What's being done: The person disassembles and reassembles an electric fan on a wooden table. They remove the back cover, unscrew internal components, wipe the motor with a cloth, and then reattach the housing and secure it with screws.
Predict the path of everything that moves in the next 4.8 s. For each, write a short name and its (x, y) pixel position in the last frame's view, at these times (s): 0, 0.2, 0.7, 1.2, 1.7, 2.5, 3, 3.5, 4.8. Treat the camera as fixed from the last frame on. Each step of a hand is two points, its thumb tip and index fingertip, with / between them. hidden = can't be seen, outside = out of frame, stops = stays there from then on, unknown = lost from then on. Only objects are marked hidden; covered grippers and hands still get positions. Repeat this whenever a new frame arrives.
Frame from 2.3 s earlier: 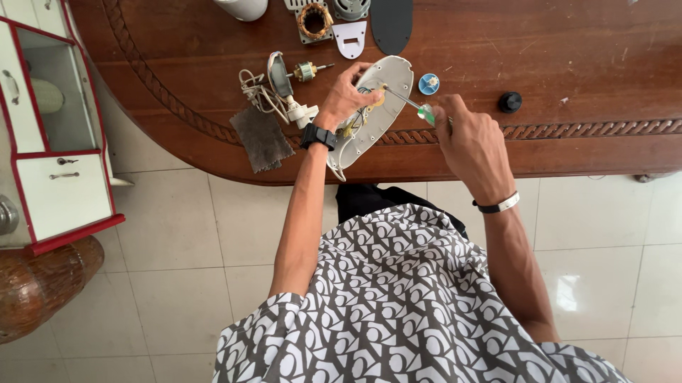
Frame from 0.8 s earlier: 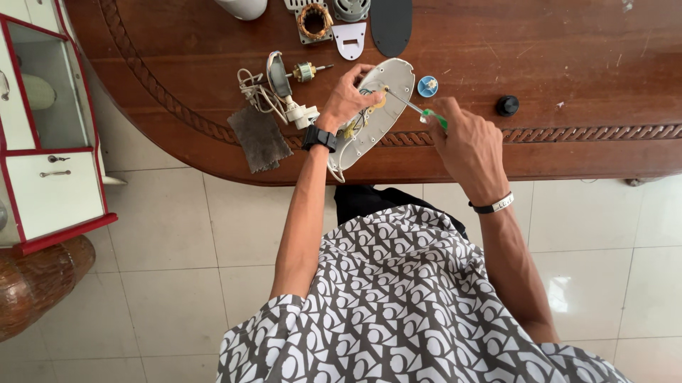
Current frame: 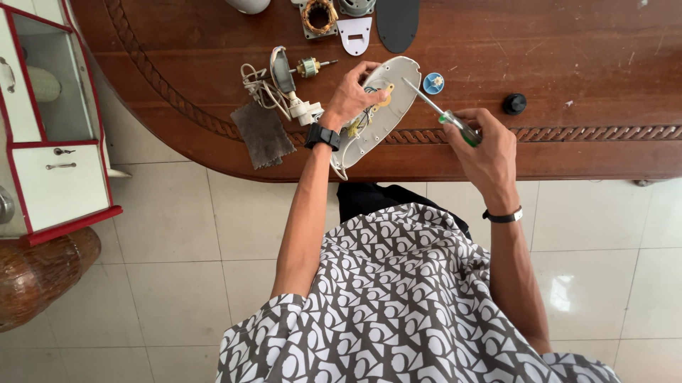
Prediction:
white fan base with neck: (378, 112) (379, 111) (379, 106) (365, 96) (383, 95) (390, 106) (389, 106) (390, 106) (389, 120)
green-handled screwdriver: (442, 115) (450, 103) (436, 124) (439, 124) (423, 119) (422, 144) (420, 143) (419, 143) (439, 92)
left hand: (389, 96)/(383, 67) (389, 95)/(383, 70) (387, 88)/(379, 63) (365, 74)/(359, 59) (391, 71)/(382, 56) (396, 81)/(393, 72) (396, 74)/(392, 73) (394, 74)/(392, 73) (402, 94)/(397, 83)
right hand: (447, 125)/(458, 116) (461, 117)/(450, 119) (450, 134)/(437, 145) (447, 131)/(436, 147) (406, 126)/(394, 135) (427, 155)/(430, 151) (427, 154)/(430, 150) (428, 154)/(429, 154) (417, 111)/(428, 120)

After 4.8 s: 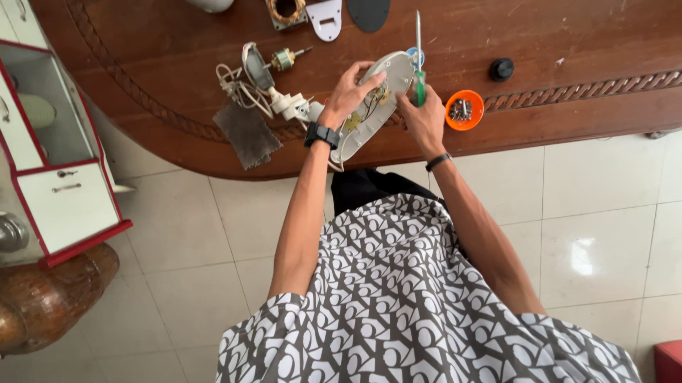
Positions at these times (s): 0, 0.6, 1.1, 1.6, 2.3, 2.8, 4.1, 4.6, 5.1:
white fan base with neck: (372, 106) (389, 88) (396, 73) (369, 85) (353, 76) (372, 71) (369, 79) (380, 79) (378, 97)
green-handled screwdriver: (419, 71) (424, 89) (431, 102) (418, 109) (437, 133) (423, 112) (454, 60) (392, 91) (445, 86)
left hand: (381, 78)/(376, 68) (407, 66)/(397, 39) (417, 67)/(409, 36) (383, 30)/(367, 10) (365, 38)/(326, 4) (385, 89)/(354, 56) (342, 91)/(346, 77) (350, 93)/(354, 80) (368, 113)/(358, 87)
right hand: (399, 93)/(412, 102) (422, 92)/(404, 100) (432, 101)/(420, 106) (405, 117)/(408, 114) (427, 134)/(432, 136) (416, 122)/(421, 123) (413, 75)/(427, 82) (365, 117)/(372, 108) (418, 100)/(424, 110)

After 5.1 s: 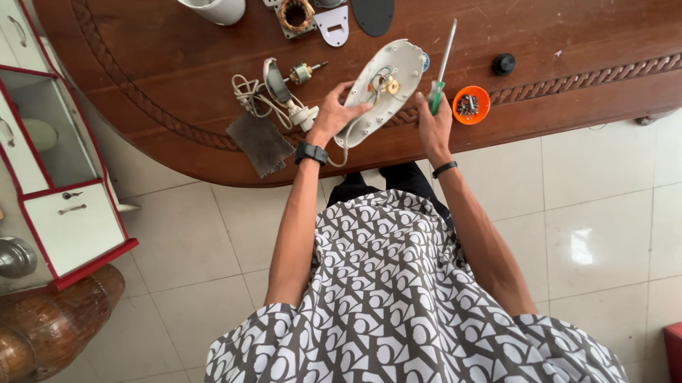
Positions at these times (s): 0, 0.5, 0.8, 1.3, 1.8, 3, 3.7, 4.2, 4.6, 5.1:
white fan base with neck: (379, 93) (376, 91) (375, 97) (375, 110) (372, 122) (365, 112) (359, 94) (355, 75) (355, 85) (358, 98)
green-handled screwdriver: (440, 81) (431, 95) (423, 109) (410, 108) stops
blue knob with white gear: (424, 62) (424, 62) (424, 62) (424, 62) (419, 73) (415, 55) (401, 29) (409, 36) (375, 6) outside
black round cap: (503, 64) (503, 64) (503, 64) (503, 64) (503, 64) (352, 53) (333, 56) stops
left hand: (370, 109)/(358, 84) (359, 95)/(350, 90) (362, 97)/(350, 93) (364, 104)/(353, 100) (366, 113)/(355, 107) (368, 108)/(354, 101) (359, 93)/(351, 81) (342, 69)/(336, 62) (340, 83)/(339, 83) (286, 123)/(284, 130)
right hand: (419, 94)/(425, 103) (417, 111)/(430, 118) (410, 121)/(421, 132) (415, 89)/(420, 66) (419, 74)/(423, 63) (354, 62)/(354, 40) (392, 33)/(397, 9) (411, 39)/(412, 23) (377, 10)/outside (376, 69)/(389, 63)

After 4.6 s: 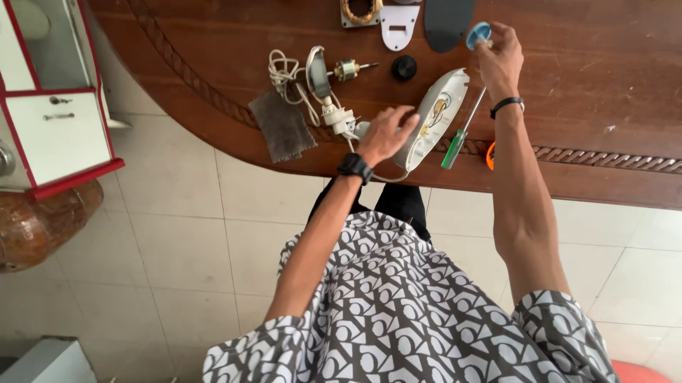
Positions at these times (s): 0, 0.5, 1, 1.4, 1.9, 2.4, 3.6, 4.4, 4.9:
white fan base with neck: (428, 122) (427, 138) (434, 146) (452, 141) (469, 130) (471, 128) (470, 135) (473, 142) (473, 142)
grey cloth: (281, 126) (281, 126) (281, 126) (281, 126) (281, 126) (281, 126) (281, 126) (274, 144) (368, 154)
white power cord: (283, 72) (283, 72) (283, 72) (283, 72) (283, 72) (283, 72) (280, 125) stops
left hand: (416, 119)/(409, 108) (341, 135)/(333, 135) (359, 127)/(357, 134) (363, 125)/(371, 129) (385, 133)/(388, 134) (369, 140)/(371, 139) (264, 168)/(265, 170) (299, 168)/(292, 164) (335, 139)/(352, 135)
right hand: (481, 43)/(494, 25) (463, 123)/(477, 119) (418, 152)/(446, 137) (449, 151)/(477, 127) (475, 141)/(492, 112) (475, 139)/(506, 115) (368, 132)/(375, 117) (396, 165)/(408, 145) (384, 163)/(370, 153)

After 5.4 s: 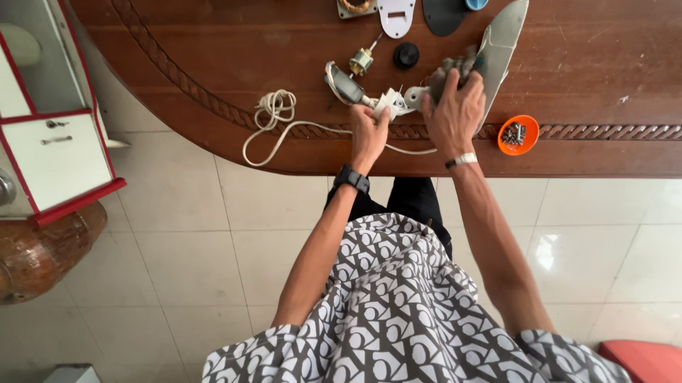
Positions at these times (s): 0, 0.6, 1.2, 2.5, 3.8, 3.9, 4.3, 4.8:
white fan base with neck: (488, 77) (476, 90) (478, 93) (472, 82) (470, 80) (469, 82) (468, 92) (471, 95)
grey cloth: (452, 74) (383, 109) (385, 114) (346, 84) (336, 78) (337, 79) (360, 98) (338, 130)
left hand: (387, 108)/(370, 110) (377, 109)/(374, 109) (374, 126)/(370, 120) (342, 84)/(326, 65) (347, 91)/(319, 61) (345, 90)/(318, 62) (347, 89)/(323, 65) (348, 89)/(323, 69)
right hand: (427, 93)/(452, 78) (388, 120)/(389, 97) (396, 115)/(400, 108) (363, 80)/(364, 78) (348, 79)/(336, 73) (352, 73)/(342, 69) (375, 114)/(378, 111) (337, 125)/(334, 113)

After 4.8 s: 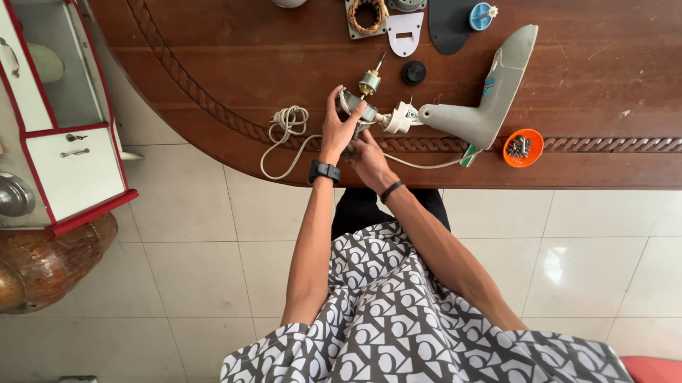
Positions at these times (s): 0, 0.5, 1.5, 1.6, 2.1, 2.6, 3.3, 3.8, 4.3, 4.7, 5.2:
grey cloth: (354, 144) (410, 105) (439, 108) (427, 112) (393, 103) (313, 88) (309, 76) (295, 71) stops
left hand: (364, 104)/(340, 85) (368, 103)/(347, 87) (370, 101)/(345, 84) (370, 102)/(344, 85) (379, 116)/(364, 106) (309, 85)/(297, 82) (321, 106)/(309, 80) (330, 118)/(320, 102) (508, 164)/(511, 153) (515, 166)/(516, 156) (456, 134)/(456, 124)
right hand: (353, 139)/(349, 127) (409, 118)/(409, 102) (429, 134)/(436, 107) (423, 132)/(427, 111) (392, 127)/(394, 108) (419, 137)/(411, 123) (475, 150)/(472, 139) (511, 152)/(509, 143) (526, 154)/(538, 153) (526, 155)/(534, 156) (531, 151)/(531, 147)

